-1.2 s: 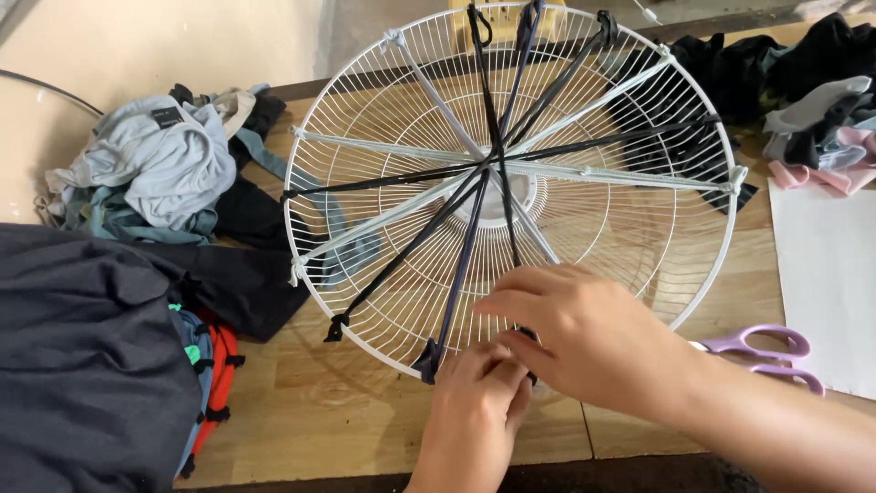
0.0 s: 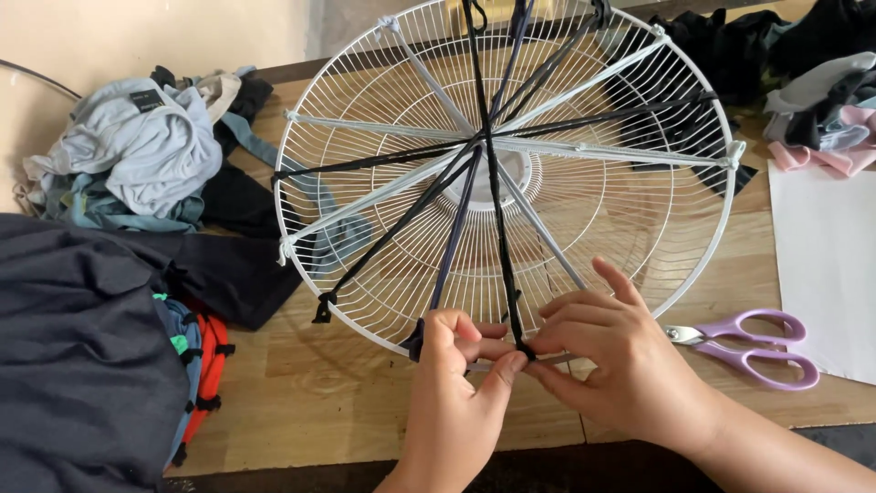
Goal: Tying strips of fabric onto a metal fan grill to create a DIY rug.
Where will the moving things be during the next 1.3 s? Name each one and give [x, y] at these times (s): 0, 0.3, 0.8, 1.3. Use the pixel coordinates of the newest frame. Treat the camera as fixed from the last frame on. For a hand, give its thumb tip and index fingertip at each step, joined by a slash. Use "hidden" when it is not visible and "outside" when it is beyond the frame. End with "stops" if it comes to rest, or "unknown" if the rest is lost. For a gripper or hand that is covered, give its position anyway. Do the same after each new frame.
right hand: [542, 380]/[536, 351] [542, 364]/[545, 350] [533, 371]/[543, 356] [540, 373]/[542, 334]

